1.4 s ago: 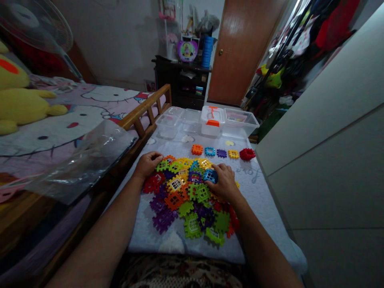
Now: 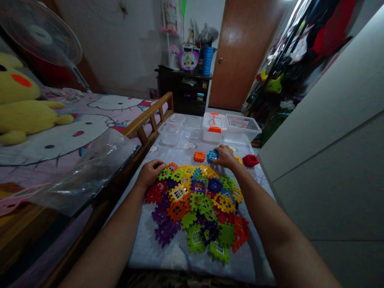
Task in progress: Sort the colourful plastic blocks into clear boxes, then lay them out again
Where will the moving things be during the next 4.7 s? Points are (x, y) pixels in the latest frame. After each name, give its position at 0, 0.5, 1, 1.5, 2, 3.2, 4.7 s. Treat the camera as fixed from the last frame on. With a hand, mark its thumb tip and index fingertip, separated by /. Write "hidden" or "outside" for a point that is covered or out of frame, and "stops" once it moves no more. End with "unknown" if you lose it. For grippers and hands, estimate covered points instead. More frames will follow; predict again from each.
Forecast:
yellow plastic window block: (208, 171) (208, 171) (208, 171) (206, 170) (226, 170) (226, 174) (236, 174)
right hand: (212, 160)/(214, 152) (213, 162)/(212, 155) (220, 166)/(218, 158) (207, 177)/(205, 166) (228, 171)/(226, 169) (222, 179)/(223, 175) (235, 177)/(236, 168)

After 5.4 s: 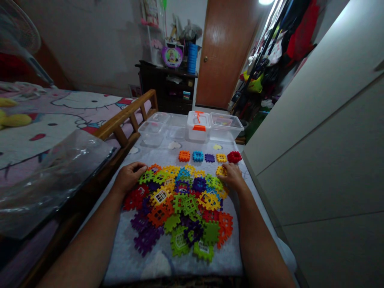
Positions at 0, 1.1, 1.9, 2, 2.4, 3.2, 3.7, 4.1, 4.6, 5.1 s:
yellow plastic window block: (221, 171) (221, 156) stops
purple plastic block: (199, 184) (199, 184) (199, 184) (199, 184) (199, 184) (217, 175) hidden hidden hidden (218, 175)
purple plastic block: hidden hidden hidden hidden hidden (201, 184) (201, 184) (203, 177) (218, 174) (218, 173)
right hand: (219, 176)/(221, 168) (221, 165)/(219, 152) (222, 162)/(220, 149) (218, 165)/(215, 154) (203, 183)/(203, 180) (222, 174)/(218, 171) (205, 182)/(205, 179) (208, 177)/(209, 177) (225, 171)/(225, 173) (216, 175)/(220, 169)

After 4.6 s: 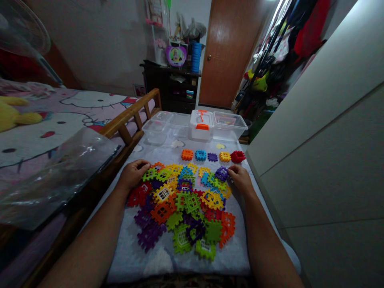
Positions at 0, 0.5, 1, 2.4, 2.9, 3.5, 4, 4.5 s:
purple plastic block: hidden (221, 174) (222, 175) (224, 173) (226, 172) (225, 171) (213, 156) (212, 156)
purple plastic block: (221, 174) (221, 172) (222, 174) (224, 171) (226, 171) (225, 170) (213, 154) (212, 155)
right hand: (228, 170)/(228, 173) (219, 174)/(223, 169) (219, 180)/(219, 172) (221, 177)/(223, 170) (223, 175)/(228, 167) (223, 176)/(227, 169) (214, 160)/(213, 151) (212, 161)/(212, 153)

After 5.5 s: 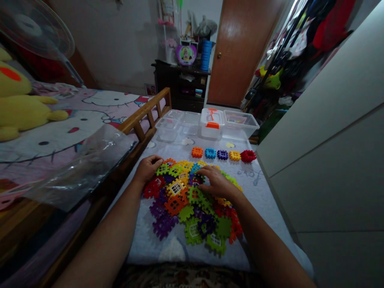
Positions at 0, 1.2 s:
right hand: (200, 187)/(195, 176) (232, 174)/(231, 171)

